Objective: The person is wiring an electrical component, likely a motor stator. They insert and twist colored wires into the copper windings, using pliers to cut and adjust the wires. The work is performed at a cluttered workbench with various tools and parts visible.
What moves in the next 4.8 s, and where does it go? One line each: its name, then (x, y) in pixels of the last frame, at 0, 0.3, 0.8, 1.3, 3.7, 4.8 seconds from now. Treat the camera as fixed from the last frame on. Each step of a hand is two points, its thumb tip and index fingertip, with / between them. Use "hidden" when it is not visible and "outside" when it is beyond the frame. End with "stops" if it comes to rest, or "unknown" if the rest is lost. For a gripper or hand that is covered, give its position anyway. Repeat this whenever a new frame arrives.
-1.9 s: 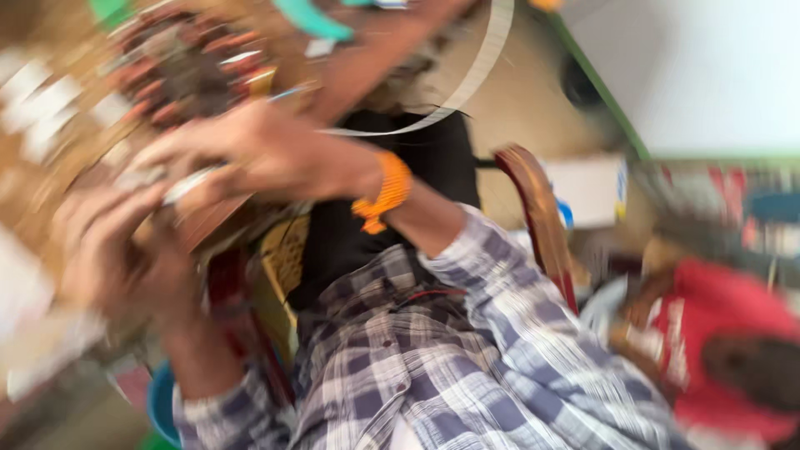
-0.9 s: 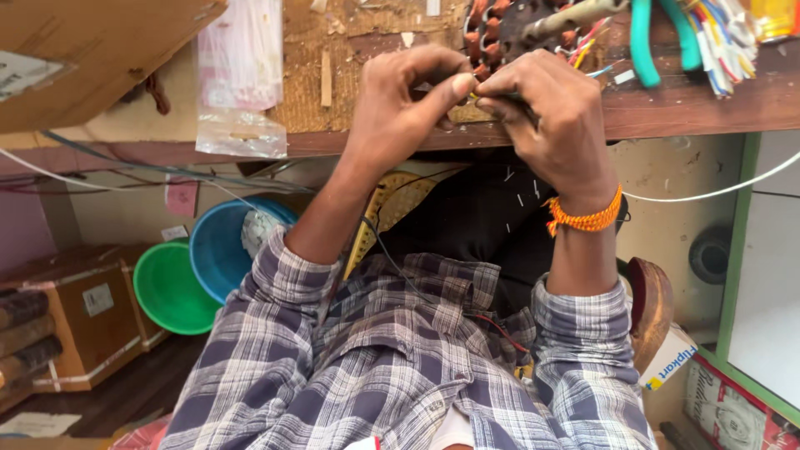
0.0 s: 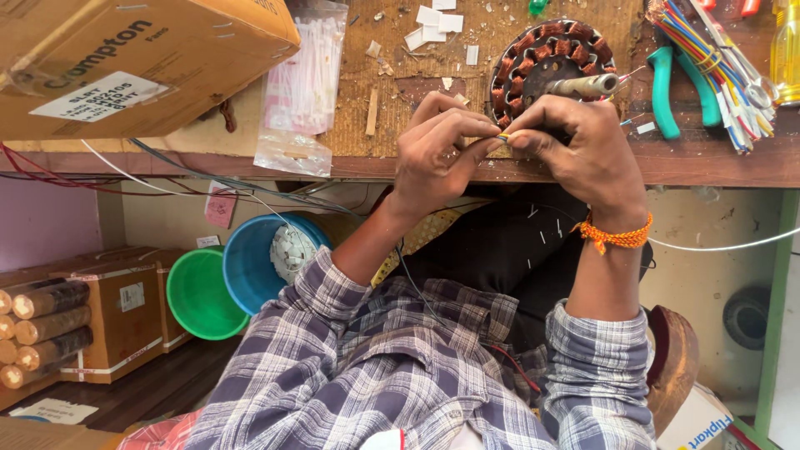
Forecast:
red and yellow stator lead wires: (504, 136) (494, 140) (512, 148) (498, 138) hidden (558, 201)
left hand: (496, 140)/(489, 131) (491, 141)/(481, 150) (491, 160)/(507, 138) (470, 112)/(468, 112) (442, 309)/(464, 303) (533, 400)/(573, 362)
right hand: (507, 140)/(514, 129) (501, 140)/(509, 132) (516, 151)/(523, 142) (502, 148)/(510, 137) unknown

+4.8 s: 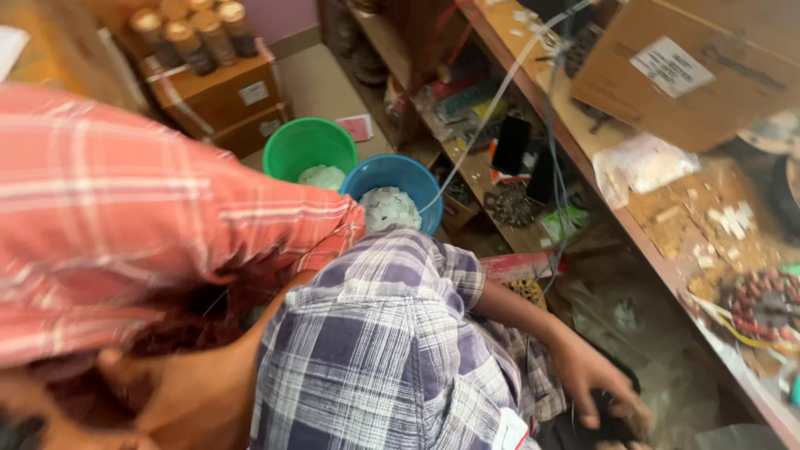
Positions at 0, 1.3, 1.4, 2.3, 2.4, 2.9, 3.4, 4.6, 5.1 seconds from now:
red and yellow stator lead wires: (744, 333) (744, 333) (744, 333) (744, 333) (744, 333) (744, 333) (767, 342) (793, 351) (781, 352)
thin dark wire with copper tip: hidden (600, 373) (601, 409) (654, 422) (660, 423) (692, 431) hidden hidden (756, 424)
left hand: outside (627, 347)/(635, 363) (610, 385)/(611, 398) (608, 383)/(601, 383) (615, 380)/(605, 381) (677, 318)/(701, 305) (700, 310)/(713, 307) (708, 304)/(727, 294) (670, 306)/(666, 294)
right hand: (676, 443)/(661, 418) (591, 435)/(599, 429) (612, 440)/(612, 423) (590, 382)/(598, 375) (591, 384)/(593, 382) (702, 448)/(701, 443) (724, 318)/(737, 317) (698, 309)/(707, 309) (688, 305)/(695, 305)

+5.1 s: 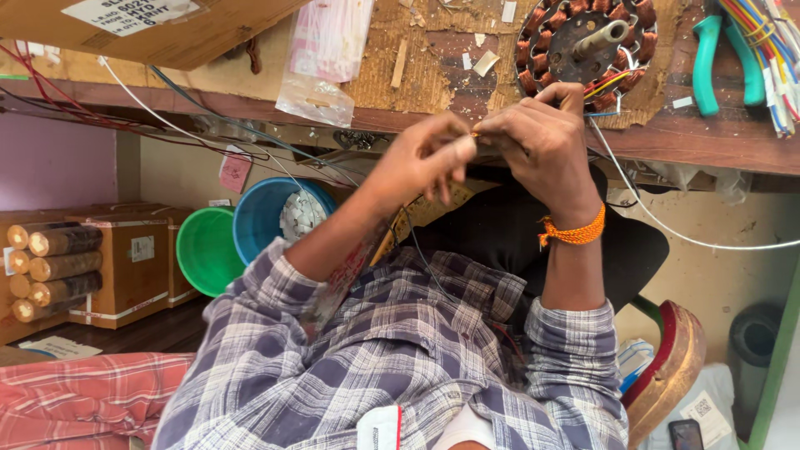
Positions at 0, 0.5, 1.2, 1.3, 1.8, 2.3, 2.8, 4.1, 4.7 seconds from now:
copper-wound motor stator with shaft: (588, 44) (588, 44) (588, 44) (588, 44) (581, 44) (600, 38) (602, 40) (569, 50) (562, 58)
red and yellow stator lead wires: (598, 87) (596, 91) (596, 92) (595, 92) (537, 152) (537, 152) (537, 152) (537, 152) (511, 171)
thin dark wire with copper tip: (612, 202) (627, 212) (628, 218) (629, 219) (524, 193) (524, 193) (524, 193) (524, 193) (560, 192)
left hand: (468, 152)/(464, 132) (472, 135)/(469, 142) (481, 153)/(472, 142) (478, 142)/(470, 144) (509, 88)/(503, 37) (555, 33)/outside (563, 14)/outside (508, 29)/outside (546, 115)/(528, 109)
right hand: (480, 132)/(482, 130) (483, 143)/(487, 134) (489, 148)/(493, 140) (484, 145)/(489, 136) (580, 38)/(586, 17) (583, 40)/(586, 16) (583, 43)/(592, 27) (551, 26)/outside (715, 162)/(697, 154)

